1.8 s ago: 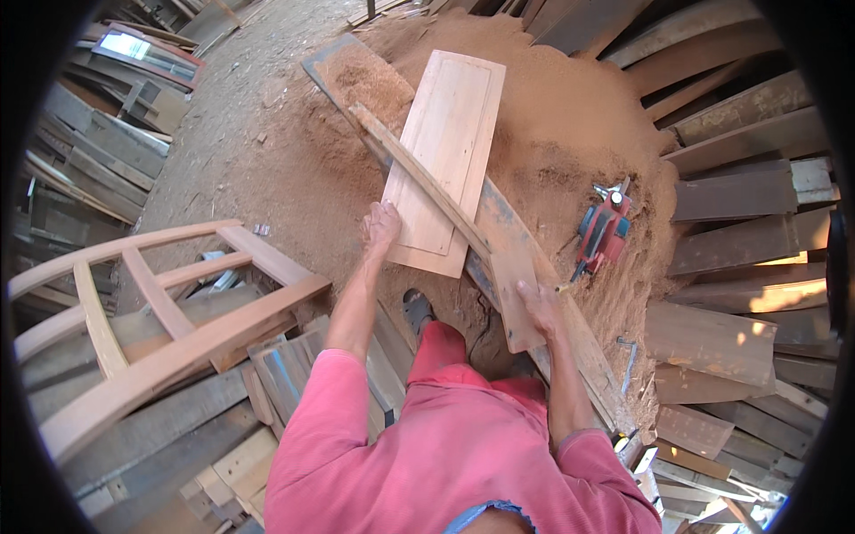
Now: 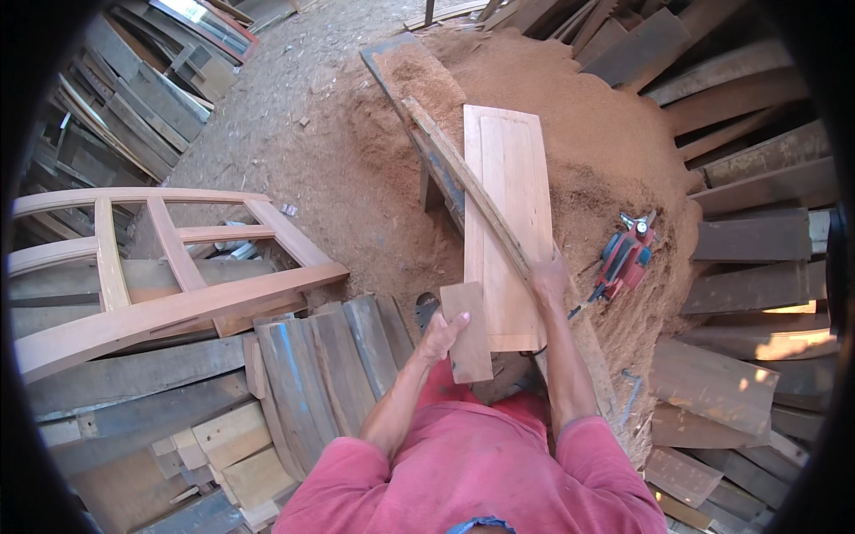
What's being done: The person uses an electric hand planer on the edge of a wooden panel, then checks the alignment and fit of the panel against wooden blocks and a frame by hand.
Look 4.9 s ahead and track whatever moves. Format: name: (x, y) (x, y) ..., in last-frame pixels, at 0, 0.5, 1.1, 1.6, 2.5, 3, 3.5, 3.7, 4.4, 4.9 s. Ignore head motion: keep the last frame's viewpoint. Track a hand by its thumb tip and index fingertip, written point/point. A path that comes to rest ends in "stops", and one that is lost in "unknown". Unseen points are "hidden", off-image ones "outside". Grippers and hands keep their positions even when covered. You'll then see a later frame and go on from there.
raised wooden door panel: (509, 224) (486, 254) (486, 243) (480, 232) (480, 224) (480, 220) (475, 213) (479, 215) (486, 233) (476, 224)
small grooved wooden block: (466, 331) (479, 375) (467, 308) (447, 291) (442, 291) (437, 278) (398, 173) (401, 176) (467, 369) (432, 264)
long thin wooden strip: (524, 267) (486, 215) stops
left hand: (467, 317)/(468, 303) (475, 363)/(476, 348) (462, 292)/(461, 282) (424, 273)/(437, 268) (437, 270)/(424, 260) (434, 253)/(420, 250) (396, 150)/(390, 156) (400, 154)/(393, 160) (468, 351)/(455, 344) (431, 239)/(421, 239)
right hand: (535, 257)/(549, 254) (541, 310)/(549, 307) (522, 355)/(517, 357) (542, 314)/(544, 324) (485, 220)/(520, 206) (483, 224)/(518, 207) (484, 231)/(518, 211) (487, 231)/(520, 213) (479, 213)/(515, 200) (481, 221)/(517, 207)

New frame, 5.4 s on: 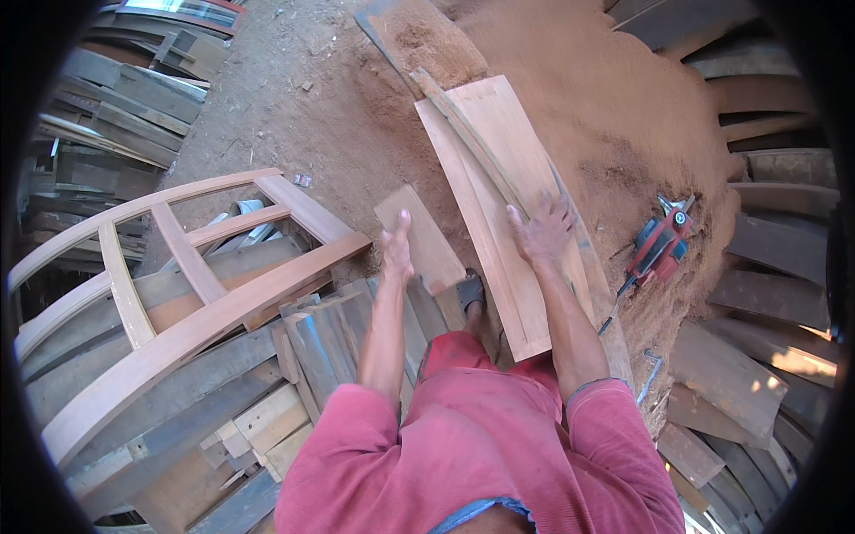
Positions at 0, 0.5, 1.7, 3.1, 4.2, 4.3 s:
raised wooden door panel: (508, 214) (512, 226) (433, 273) (697, 228) (732, 289) (741, 305)
small grooved wooden block: (421, 240) (512, 319) (635, 345) (594, 286) (587, 327) (587, 327)
left hand: (405, 213)/(404, 214) (503, 299)/(497, 283) (421, 291)/(414, 282) (581, 357)/(589, 329) (591, 370)/(610, 333) (592, 388)/(615, 345)
right hand: (512, 210)/(550, 191) (515, 311)/(524, 287) (645, 343)/(638, 336) (601, 285)/(590, 267) (605, 300)/(596, 281) (606, 298)/(597, 276)

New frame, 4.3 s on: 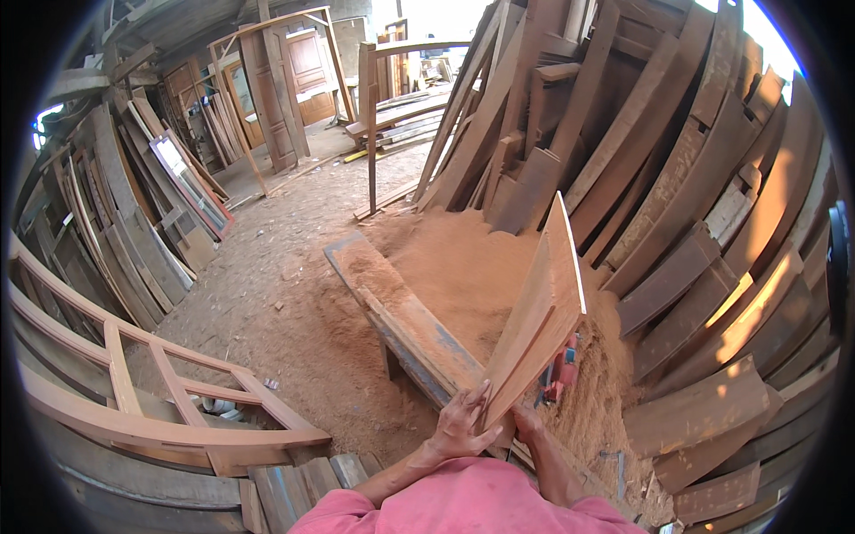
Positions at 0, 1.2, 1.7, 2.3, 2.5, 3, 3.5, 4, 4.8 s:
raised wooden door panel: (541, 311) (490, 322) (522, 334) (551, 354) (566, 375) (541, 342) (546, 366) (531, 353) (494, 326)
small grooved wooden block: (505, 427) (594, 357) (638, 368) (643, 374) (636, 365) (660, 367) (649, 388) (650, 371) (660, 357)
left hand: (495, 427)/(487, 383) (418, 255)/(442, 269) (480, 303)/(470, 280) (545, 356)/(549, 333) (572, 377)/(579, 355) (518, 322)/(511, 304) (530, 367)/(544, 344) (516, 337)/(522, 319) (422, 281)/(428, 259)
right hand: (507, 397)/(500, 392) (596, 364)/(603, 339) (638, 417)/(665, 367) (640, 425)/(674, 370) (637, 415)/(672, 358) (661, 411)/(683, 369) (652, 431)/(677, 381) (663, 414)/(683, 368) (693, 354)/(676, 336)

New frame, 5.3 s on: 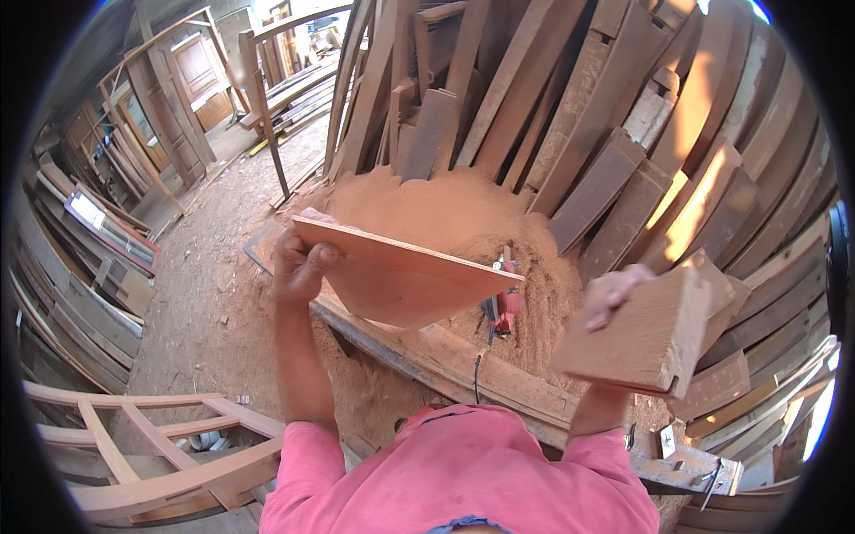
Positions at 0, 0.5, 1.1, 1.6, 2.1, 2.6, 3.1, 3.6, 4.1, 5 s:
raised wooden door panel: (403, 280) (468, 293) (469, 287) (474, 295) (471, 307) (415, 266) (310, 277) (298, 297) (291, 288) (290, 286)
small grooved wooden block: (635, 331) (607, 275) (595, 278) (553, 251) (554, 264) (605, 287) (543, 370) (531, 381) (537, 378) (554, 368)
left hand: (336, 248)/(337, 234) (448, 296)/(446, 271) (464, 292)/(462, 270) (478, 287)/(473, 258) (484, 285)/(485, 253) (358, 234)/(362, 220) (211, 243)/(245, 245) (195, 260)/(237, 262) (191, 244)/(227, 249) (195, 249)/(232, 253)
right hand: (669, 315)/(610, 290) (617, 320)/(637, 257) (603, 323)/(620, 255) (571, 298)/(584, 224) (582, 316)/(601, 236) (630, 336)/(638, 286) (551, 370)/(551, 372) (539, 385)/(551, 377) (373, 343)/(371, 296) (364, 324)/(353, 297)

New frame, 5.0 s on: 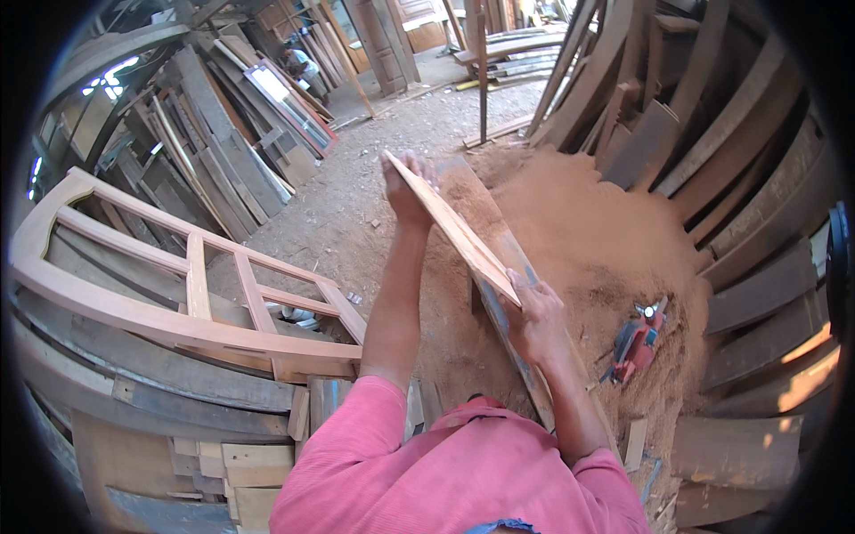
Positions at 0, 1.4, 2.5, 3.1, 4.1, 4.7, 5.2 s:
raised wooden door panel: (457, 232) (460, 231) (467, 307) (472, 292) (423, 336) (453, 371) (411, 384)
left hand: (373, 155)/(412, 175) (378, 155)/(417, 176) (375, 199)/(424, 230) (386, 190)/(431, 215) (323, 274)/(345, 286) (358, 396)/(366, 390) (315, 430)/(319, 428)
right hand: (509, 303)/(512, 272) (511, 307)/(514, 272) (511, 364)/(518, 319) (513, 359)/(519, 311) (523, 336)/(507, 335) (515, 355)/(510, 350) (451, 377)/(447, 372)

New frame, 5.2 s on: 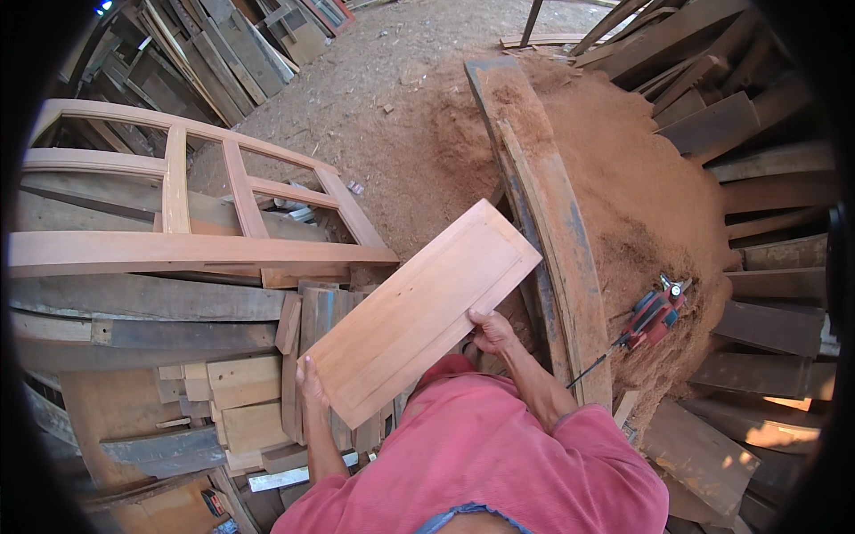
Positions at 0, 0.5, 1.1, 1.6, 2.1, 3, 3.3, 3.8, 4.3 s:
raised wooden door panel: (421, 310) (446, 297) (485, 260) (547, 192) (547, 183) (554, 181) stops
long thin wooden strip: (554, 274) (559, 278) (557, 295) (553, 284) (552, 270) (553, 260) (553, 260) (551, 265) (551, 268)
left hand: (309, 356)/(312, 351) (330, 331)/(333, 322) (362, 273)/(366, 270) (451, 179)/(453, 181) (469, 216)/(468, 215) (478, 212)/(480, 217) (481, 206)/(483, 212) (477, 207)/(475, 215) (495, 334)/(491, 336)
right hand: (468, 309)/(462, 300) (558, 319)/(578, 310) (558, 346)/(574, 335) (555, 345)/(576, 337) (553, 312)/(579, 286) (581, 200)/(580, 213) (589, 222)/(593, 224) (554, 303)/(586, 284) (551, 295)/(582, 278)

